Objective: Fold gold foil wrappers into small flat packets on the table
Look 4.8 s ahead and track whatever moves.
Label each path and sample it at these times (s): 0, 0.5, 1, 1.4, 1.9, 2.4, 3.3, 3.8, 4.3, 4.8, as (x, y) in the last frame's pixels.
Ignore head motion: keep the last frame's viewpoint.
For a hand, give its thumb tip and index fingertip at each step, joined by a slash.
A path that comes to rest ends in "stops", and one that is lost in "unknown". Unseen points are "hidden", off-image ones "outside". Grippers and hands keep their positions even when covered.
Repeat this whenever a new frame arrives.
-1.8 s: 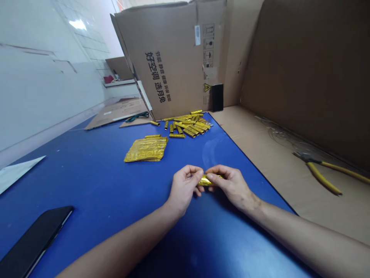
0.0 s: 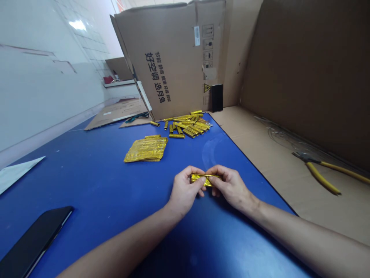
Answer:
small folded gold foil packet: (205, 180) (206, 176) (205, 176) (206, 176) (206, 177) (206, 178) (204, 174) (203, 172) (201, 171) (205, 173)
left hand: (208, 177)/(203, 175) (205, 171)/(201, 173) (204, 171)/(200, 173) (204, 171)/(201, 173) (203, 170)/(202, 171) (206, 173)/(204, 175) (202, 169)/(200, 171) (201, 169)/(198, 168) (203, 171)/(199, 166) (205, 171)/(202, 170)
right hand: (209, 178)/(205, 178) (207, 176)/(202, 174) (209, 173)/(206, 173) (209, 173)/(206, 174) (209, 171)/(206, 175) (208, 173)/(206, 177) (209, 171)/(207, 169) (215, 163)/(212, 164) (210, 170)/(210, 166) (207, 175)/(205, 172)

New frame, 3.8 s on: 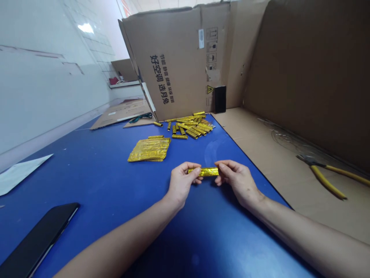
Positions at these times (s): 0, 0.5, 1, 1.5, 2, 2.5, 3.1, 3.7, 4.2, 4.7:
left hand: (204, 169)/(201, 168) (206, 171)/(201, 167) (208, 171)/(205, 170) (206, 170)/(205, 171) (204, 170)/(201, 166) (203, 171)/(201, 166) (197, 162)/(194, 167) (200, 167)/(198, 171) (201, 166)/(197, 170) (205, 169)/(199, 166)
right hand: (218, 164)/(214, 165) (213, 170)/(212, 166) (210, 175)/(208, 173) (210, 174)/(208, 176) (214, 166)/(212, 167) (216, 164)/(217, 166) (217, 164)/(216, 166) (218, 164)/(217, 165) (218, 163)/(218, 165) (211, 173)/(208, 170)

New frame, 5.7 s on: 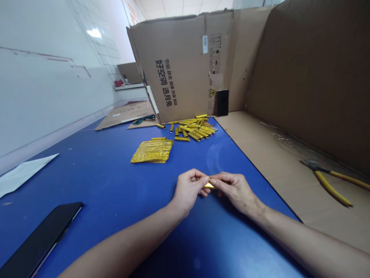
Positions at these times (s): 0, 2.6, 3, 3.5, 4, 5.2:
gold foil sheet with tan paper back: (153, 151) (151, 149) (151, 136) (199, 172) (215, 199) (207, 185)
left hand: (211, 177)/(206, 180) (159, 160)/(158, 156) (143, 147)/(144, 144) (180, 159)/(178, 163) (193, 187)/(193, 190) (209, 189)/(203, 170)
right hand: (211, 180)/(207, 182) (217, 172)/(220, 180) (218, 172)/(220, 179) (219, 171)/(214, 176) (220, 173)/(220, 177) (212, 191)/(209, 168)

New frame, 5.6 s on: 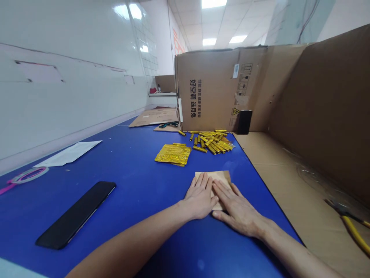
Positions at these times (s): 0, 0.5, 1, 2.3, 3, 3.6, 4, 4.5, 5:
right hand: (216, 210)/(214, 184) (218, 198)/(222, 181) unknown

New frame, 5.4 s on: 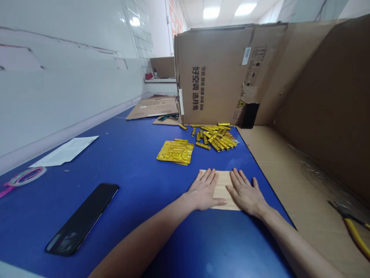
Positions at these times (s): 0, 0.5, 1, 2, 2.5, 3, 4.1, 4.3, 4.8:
left hand: (228, 202)/(218, 174) (220, 200)/(219, 176) (222, 202)/(216, 177) (225, 200)/(217, 175) (219, 197)/(214, 174) (220, 196)/(213, 174) (225, 197)/(218, 173) (223, 198)/(217, 173) (221, 191)/(216, 173)
right hand: (229, 184)/(232, 172) (207, 195)/(209, 175) (216, 196)/(217, 177) (217, 199)/(218, 177) (227, 187)/(232, 171) (221, 188)/(224, 173) (235, 182)/(239, 171) (246, 182)/(242, 171) (236, 192)/(229, 185)

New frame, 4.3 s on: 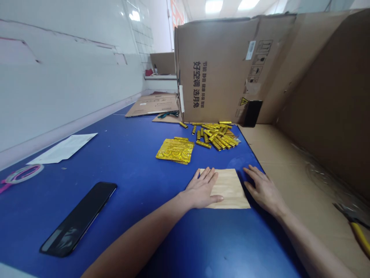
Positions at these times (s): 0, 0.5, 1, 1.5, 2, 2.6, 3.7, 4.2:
left hand: (224, 199)/(218, 173) (222, 192)/(216, 173) (216, 184)/(214, 168) (209, 179)/(209, 165) (214, 177)/(215, 168) (214, 175)/(210, 175) (207, 171)/(209, 174) (206, 171)/(207, 175)
right hand: (247, 183)/(243, 171) (237, 193)/(230, 186) (236, 184)/(231, 183) (236, 182)/(234, 183) (242, 177)/(240, 173) (243, 176)/(243, 180) (242, 177)/(240, 183) (240, 178)/(238, 182)

